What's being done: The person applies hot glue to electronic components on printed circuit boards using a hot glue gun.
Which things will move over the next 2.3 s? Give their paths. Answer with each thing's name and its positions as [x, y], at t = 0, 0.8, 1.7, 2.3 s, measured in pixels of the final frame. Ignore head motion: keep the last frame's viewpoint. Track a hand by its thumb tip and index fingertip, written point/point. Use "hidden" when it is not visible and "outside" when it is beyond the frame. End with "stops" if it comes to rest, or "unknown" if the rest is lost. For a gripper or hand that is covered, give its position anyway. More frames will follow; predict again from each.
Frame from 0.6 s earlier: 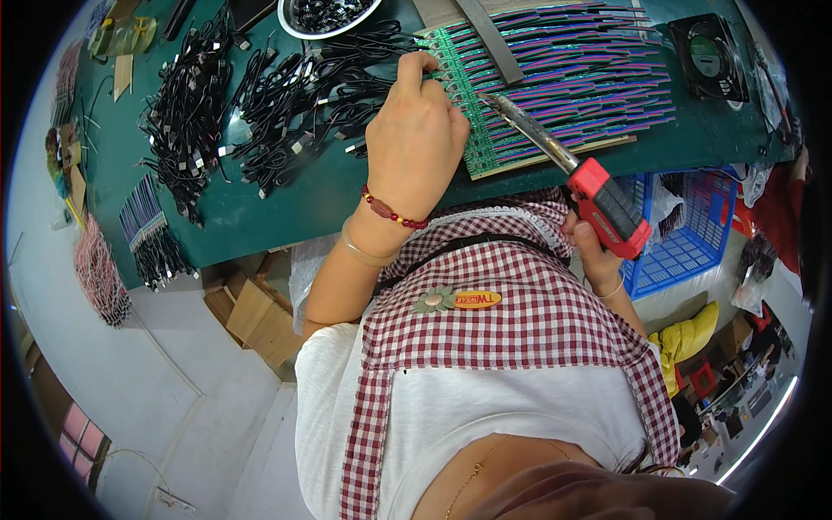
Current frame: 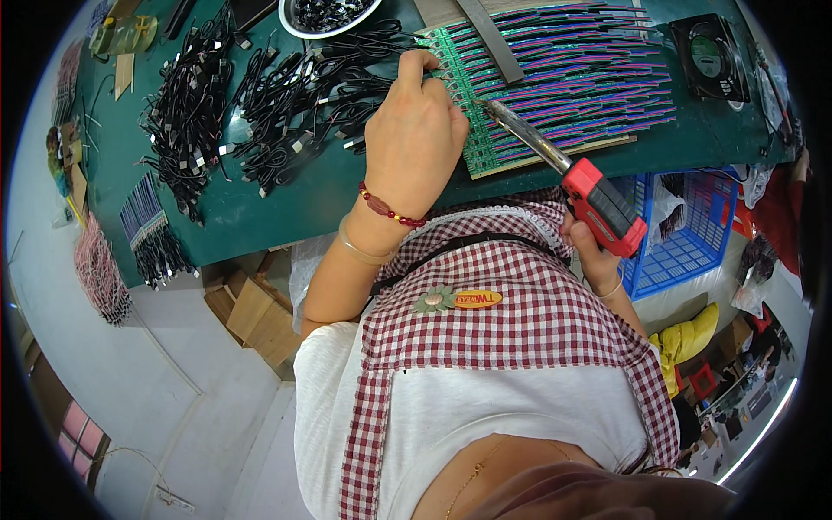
red and black soldering gun: [586, 191] [588, 192] [593, 194] [628, 166]
left hand: [449, 107]/[439, 109] [450, 107]/[440, 109] [449, 108]/[440, 106] [308, 149]/[295, 141]
right hand: [569, 227]/[568, 203] [569, 225]/[566, 212] [573, 227]/[569, 216] [612, 203]/[603, 168]

